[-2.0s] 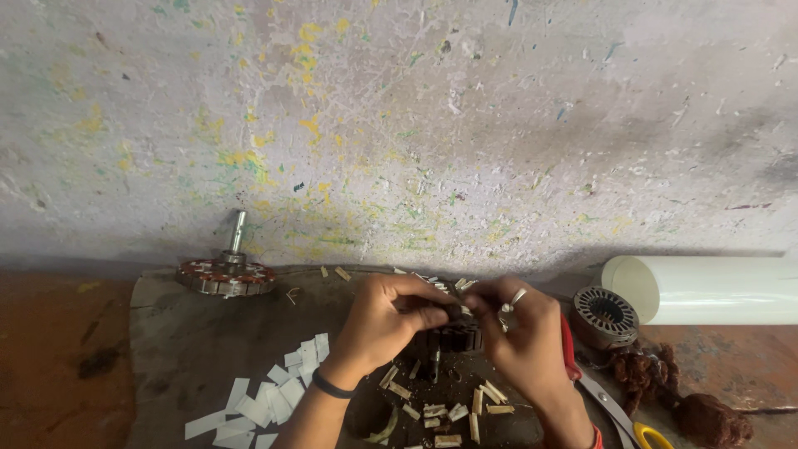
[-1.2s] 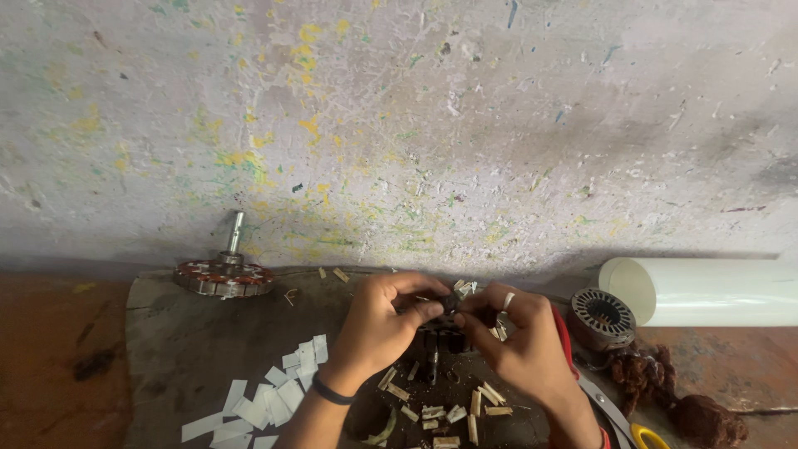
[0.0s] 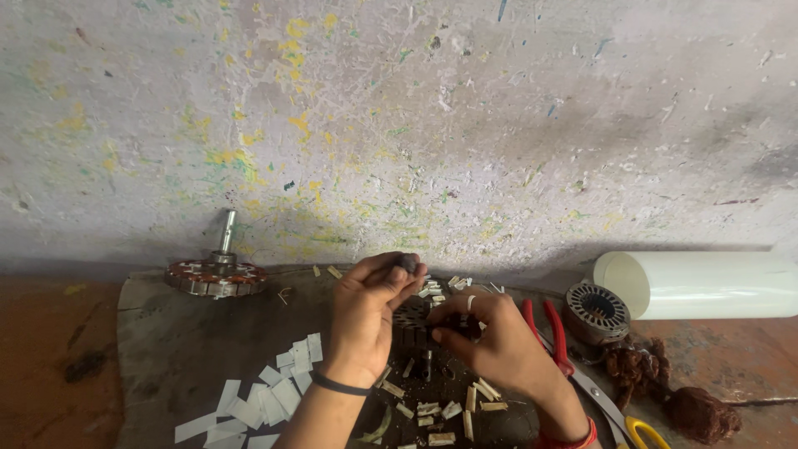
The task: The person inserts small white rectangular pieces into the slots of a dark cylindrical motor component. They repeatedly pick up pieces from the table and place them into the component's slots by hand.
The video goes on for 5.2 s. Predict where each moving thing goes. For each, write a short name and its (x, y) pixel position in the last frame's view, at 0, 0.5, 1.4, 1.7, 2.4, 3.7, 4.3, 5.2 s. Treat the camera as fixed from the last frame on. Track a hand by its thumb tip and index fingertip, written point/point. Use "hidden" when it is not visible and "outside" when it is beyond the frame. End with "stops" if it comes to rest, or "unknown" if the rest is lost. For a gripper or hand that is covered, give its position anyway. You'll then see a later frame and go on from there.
small dark ball of wound copper wire: (408, 263) (437, 282) (433, 323) (426, 343) (349, 405) (396, 261) (434, 280) (442, 308)
left hand: (403, 270)/(405, 258) (432, 289)/(434, 272) (419, 325)/(430, 305) (409, 341)/(424, 324) (353, 338)/(347, 375) (384, 272)/(385, 252) (431, 288)/(428, 271) (435, 309)/(437, 296)
right hand: (437, 334)/(435, 319) (448, 336)/(449, 337) (472, 324)/(466, 317) (456, 390)/(450, 377) (432, 368)/(424, 357) (461, 435)/(445, 423) (437, 332)/(434, 318) (457, 317)/(457, 308)

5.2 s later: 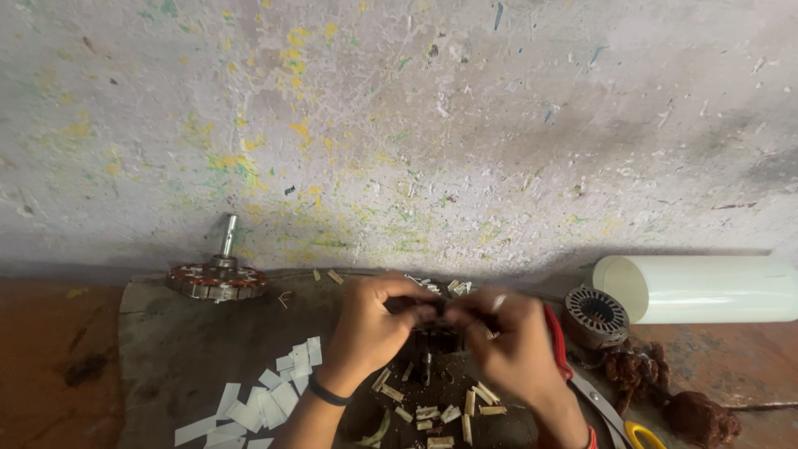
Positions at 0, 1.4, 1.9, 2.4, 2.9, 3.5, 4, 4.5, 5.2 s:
small dark ball of wound copper wire: (439, 308) (451, 316) (440, 287) (460, 311) (451, 291) (466, 359) (413, 308) (406, 314) (358, 259)
left hand: (432, 309)/(434, 297) (439, 320)/(447, 291) (431, 294)/(434, 272) (450, 316)/(455, 300) (440, 297)/(443, 279) (454, 359)/(465, 341) (402, 311)/(410, 294) (392, 314)/(401, 295) (359, 272)/(358, 258)
right hand: (453, 317)/(454, 308) (458, 302)/(462, 289) (447, 322)/(448, 309) (463, 320)/(466, 310) (466, 322)/(464, 318) (450, 388)/(461, 386) (453, 304)/(454, 292) (440, 387)/(434, 379) (463, 388)/(454, 390)

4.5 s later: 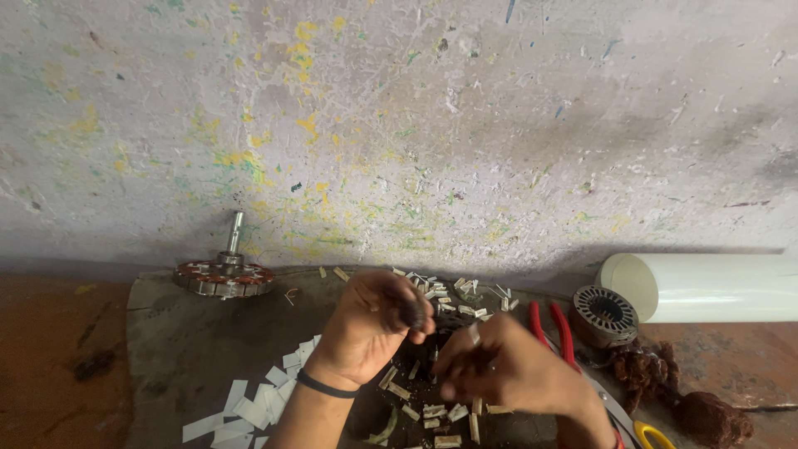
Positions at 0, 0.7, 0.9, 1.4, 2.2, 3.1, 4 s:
small dark ball of wound copper wire: (413, 316) (364, 261) (369, 258) (388, 248) (424, 269) (439, 299) (447, 298)
left hand: (399, 316)/(408, 296) (365, 273)/(364, 260) (368, 270)/(365, 258) (383, 257)/(385, 244) (421, 278)/(421, 266) (433, 295)/(442, 282) (435, 304)/(436, 288)
right hand: (447, 389)/(441, 381) (470, 390)/(461, 392) (476, 427)/(465, 430) (472, 368)/(461, 351) (457, 313)/(461, 278) (458, 307)/(455, 304) (456, 296)/(451, 289)

